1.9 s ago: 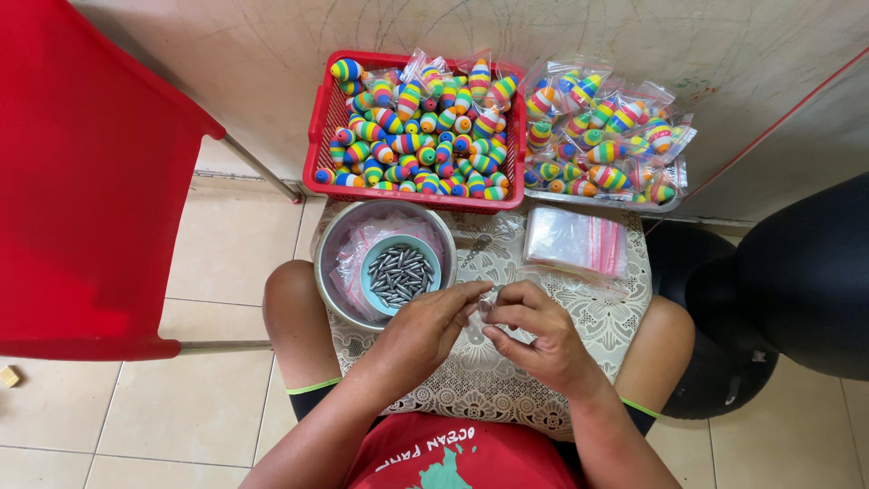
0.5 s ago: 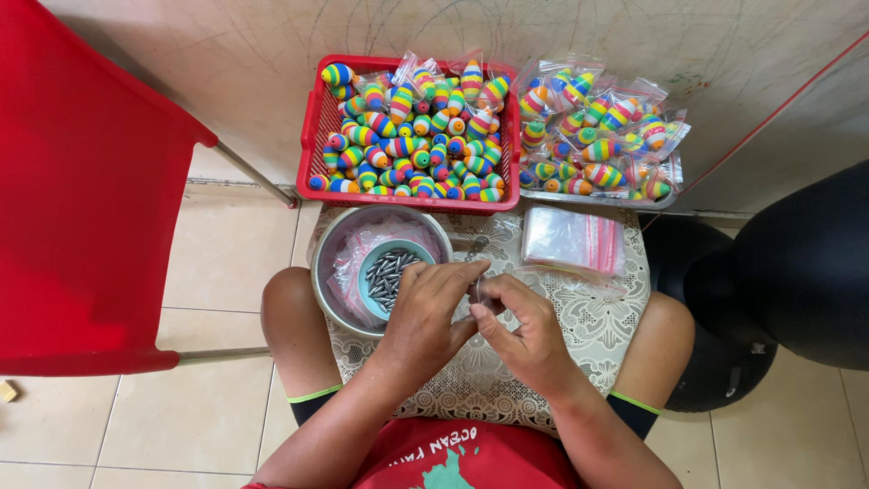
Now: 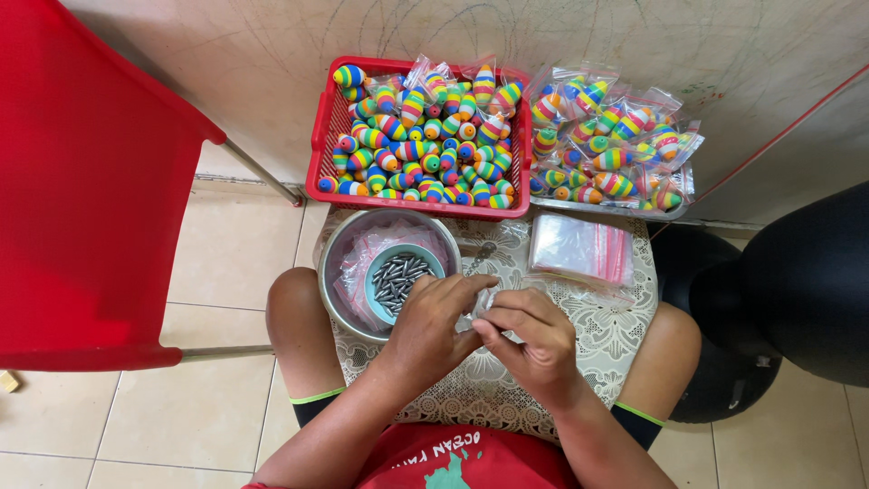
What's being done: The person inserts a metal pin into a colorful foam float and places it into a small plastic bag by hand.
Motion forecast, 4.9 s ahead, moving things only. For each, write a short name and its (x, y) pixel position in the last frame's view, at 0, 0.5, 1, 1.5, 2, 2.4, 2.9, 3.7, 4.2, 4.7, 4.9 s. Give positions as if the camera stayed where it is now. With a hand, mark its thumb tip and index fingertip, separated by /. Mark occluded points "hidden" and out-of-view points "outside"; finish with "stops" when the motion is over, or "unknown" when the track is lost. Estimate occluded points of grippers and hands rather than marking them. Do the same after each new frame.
small clear zip bag: (482, 304) (473, 292) (455, 295) (417, 278) (396, 272) (398, 273) (444, 241) (463, 280) (480, 262) (475, 255) (474, 254)
rainbow striped foam float: (349, 76) (349, 76) (349, 76) (349, 76) (353, 62) (356, 51) (494, 203) (491, 257) (474, 267) (472, 258) (467, 258)
left hand: (492, 326)/(495, 283) (484, 309)/(483, 268) (472, 302)/(470, 268) (442, 281)/(429, 256) (421, 275)/(406, 250) (420, 275)/(406, 249) (472, 254)/(445, 208) (488, 273)/(484, 232) (496, 270)/(494, 231) (487, 270)/(460, 213) (483, 267)/(462, 217)
right hand: (479, 321)/(481, 318) (478, 308)/(472, 303) (473, 305)/(463, 303) (466, 209)/(463, 198) (360, 79)/(347, 64) (351, 67)/(357, 49) (502, 215)/(524, 176) (483, 270)/(511, 250) (479, 268)/(487, 264) (506, 256)/(495, 251) (505, 258)/(491, 253)

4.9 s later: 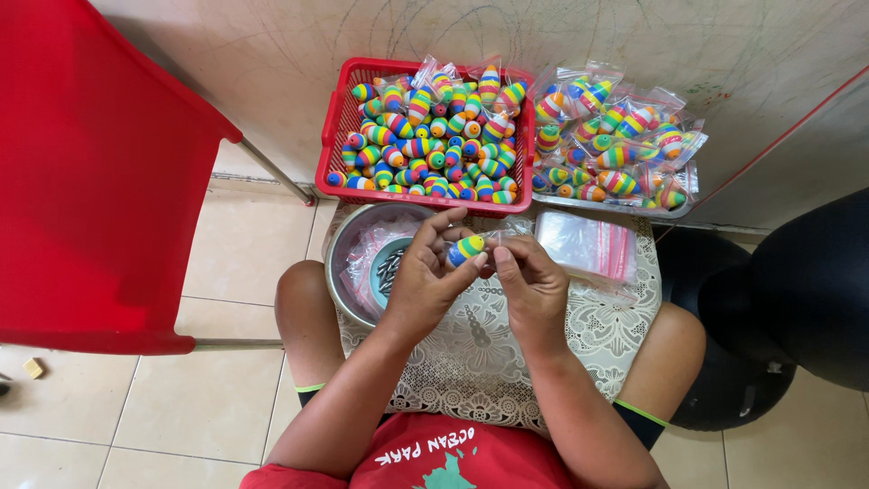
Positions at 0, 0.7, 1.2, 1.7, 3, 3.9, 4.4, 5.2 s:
small clear zip bag: (472, 247) (472, 244) (480, 252) (484, 250) (478, 255) (472, 261) (489, 279) (590, 130)
rainbow striped foam float: (464, 250) (457, 250) (466, 263) hidden hidden (454, 280) (486, 283) (530, 202)
left hand: (481, 260)/(462, 212) (475, 265)/(456, 219) (482, 242)/(482, 244) (483, 250)/(480, 249) (471, 240)/(471, 249) (461, 246)/(461, 253) (479, 270)/(473, 259) (431, 263)/(424, 246)
right hand: (502, 251)/(488, 246) (498, 252)/(493, 262) (493, 262)/(496, 253) (487, 258)/(488, 258) (483, 265)/(479, 270) (484, 277)/(482, 280) (505, 277)/(497, 273) (575, 119)/(577, 120)

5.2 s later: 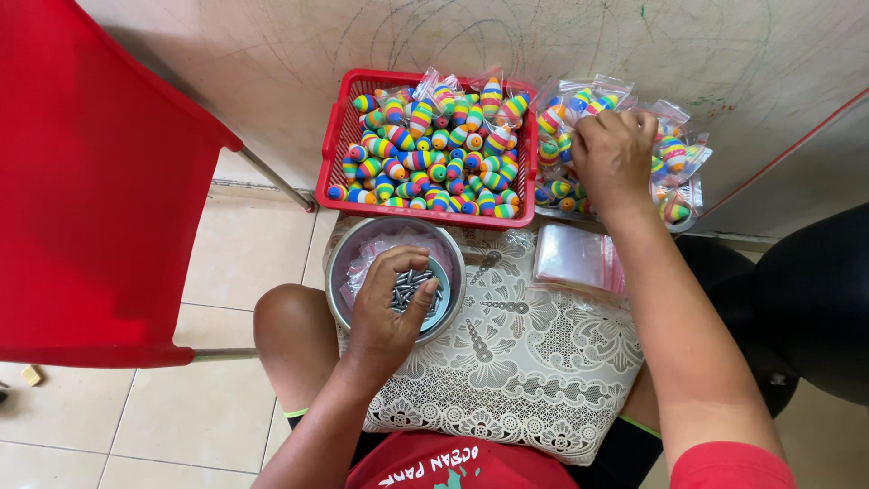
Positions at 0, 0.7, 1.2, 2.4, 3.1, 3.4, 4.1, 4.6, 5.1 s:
small clear zip bag: (592, 143) (568, 146) stops
rainbow striped foam float: (532, 217) (569, 149) stops
small clear zip bag: hidden hidden hidden hidden (344, 247) (331, 246) (464, 216) (490, 177) (522, 174)
left hand: (432, 282)/(425, 264) (363, 276)/(353, 276) (366, 309)/(351, 290) (356, 280)/(353, 289) (345, 245)/(342, 253) (317, 227)/(321, 228) (466, 231)/(470, 176) (487, 193)/(479, 136) (536, 217)/(503, 144)
right hand: (577, 131)/(580, 132) (581, 204)/(585, 197) (498, 273)/(501, 271) (505, 268)/(507, 272) (505, 269)/(506, 274) (507, 267)/(509, 271) (472, 232)/(467, 215) (510, 187)/(507, 179) (557, 161)/(557, 185)

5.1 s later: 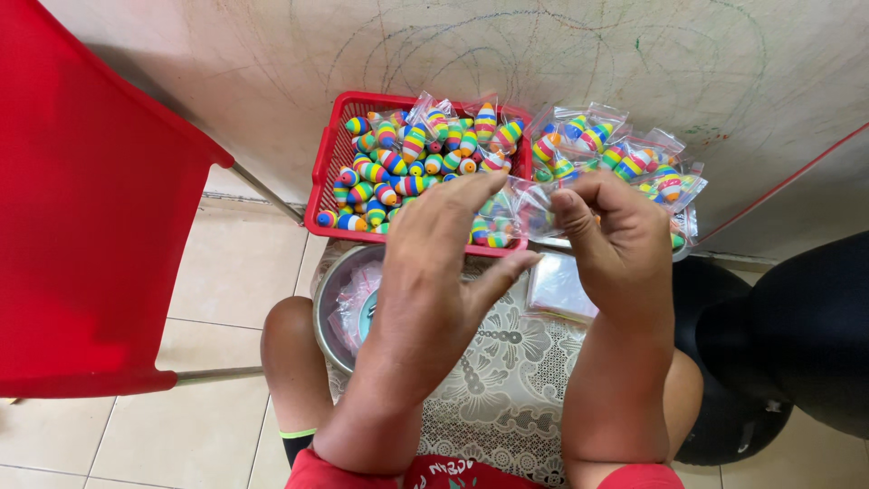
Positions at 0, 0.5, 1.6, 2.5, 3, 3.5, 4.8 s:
left hand: (537, 255)/(504, 179) (546, 258)/(514, 178) (544, 254)/(534, 193) (512, 219)/(517, 209) (521, 220)/(520, 200) (525, 222)/(515, 184) (492, 192)/(480, 146)
right hand: (559, 193)/(559, 216) (565, 197)/(556, 218) (540, 204)/(531, 230) (582, 213)/(562, 212) (555, 224)/(572, 193) (536, 235)/(538, 209) (559, 210)/(556, 199)

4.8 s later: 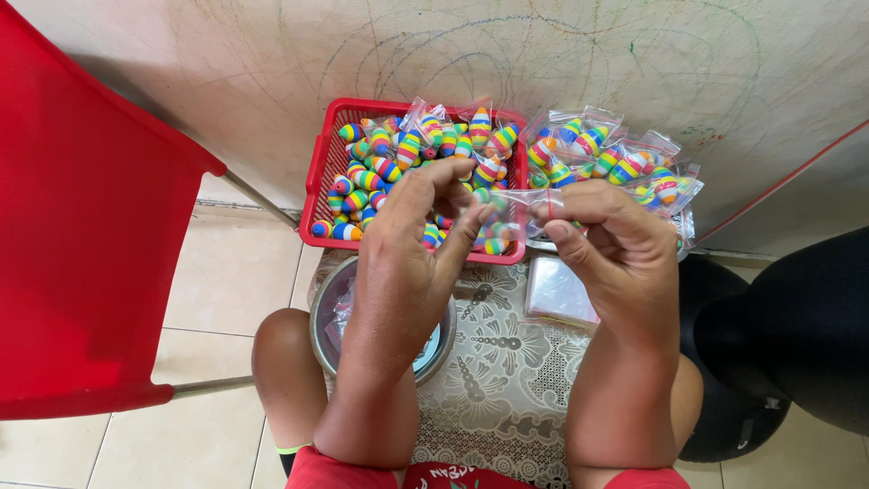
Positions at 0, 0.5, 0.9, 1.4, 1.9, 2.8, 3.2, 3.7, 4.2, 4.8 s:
small clear zip bag: (516, 208) (512, 226) (510, 229) (467, 221) (405, 225) (416, 237) (512, 257) (479, 234) (417, 229) (418, 193)
rainbow striped foam float: hidden hidden hidden hidden hidden hidden (520, 169) (592, 200) (468, 303) (546, 320)
steel bowl holding bags and a blue cup of metal pins: (382, 321) (382, 321) (382, 321) (382, 321) (382, 321) (382, 321) (382, 321) (382, 321) (389, 321) (467, 341)
left hand: (484, 211)/(471, 166) (534, 245)/(528, 201) (536, 259)/(530, 201) (501, 245)/(485, 196) (434, 232)/(410, 207) (448, 247)/(430, 209) (540, 285)/(523, 233) (515, 264)/(499, 205) (458, 247)/(434, 191) (452, 210)/(438, 166)
right hand: (552, 226)/(548, 215) (536, 245)/(524, 218) (524, 256)/(508, 226) (612, 203)/(582, 203) (494, 205)/(494, 183) (401, 201)/(401, 186) (514, 174)/(514, 160) (605, 197)/(589, 200) (445, 302)/(465, 312) (522, 317)/(534, 333)

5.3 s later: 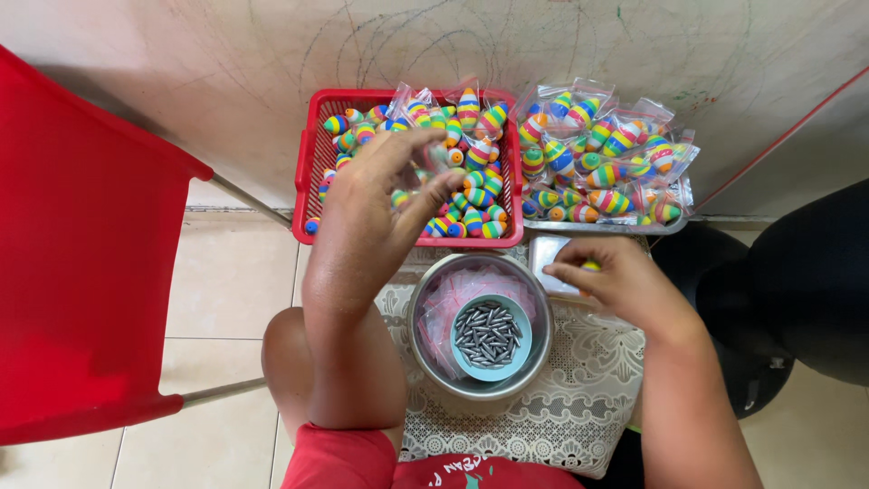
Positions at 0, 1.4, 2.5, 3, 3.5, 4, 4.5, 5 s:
small clear zip bag: (428, 160) (492, 171) (487, 185) (498, 180) (501, 180) (498, 174) stops
rainbow striped foam float: (588, 266) (544, 162) (506, 180) (508, 176) (488, 184) (482, 182) (479, 185) (491, 184)
left hand: (461, 180)/(446, 140) (530, 201)/(511, 134) (527, 207)/(502, 162) (528, 200)/(507, 159) (534, 189)/(512, 160) (498, 186)/(471, 106) (511, 174)/(505, 149) (492, 151)/(500, 157)
right hand: (546, 270)/(558, 284) (556, 183)/(588, 148) (528, 197)/(536, 179) (536, 188)/(538, 176) (528, 190)/(518, 181) (524, 188)/(514, 177) stops

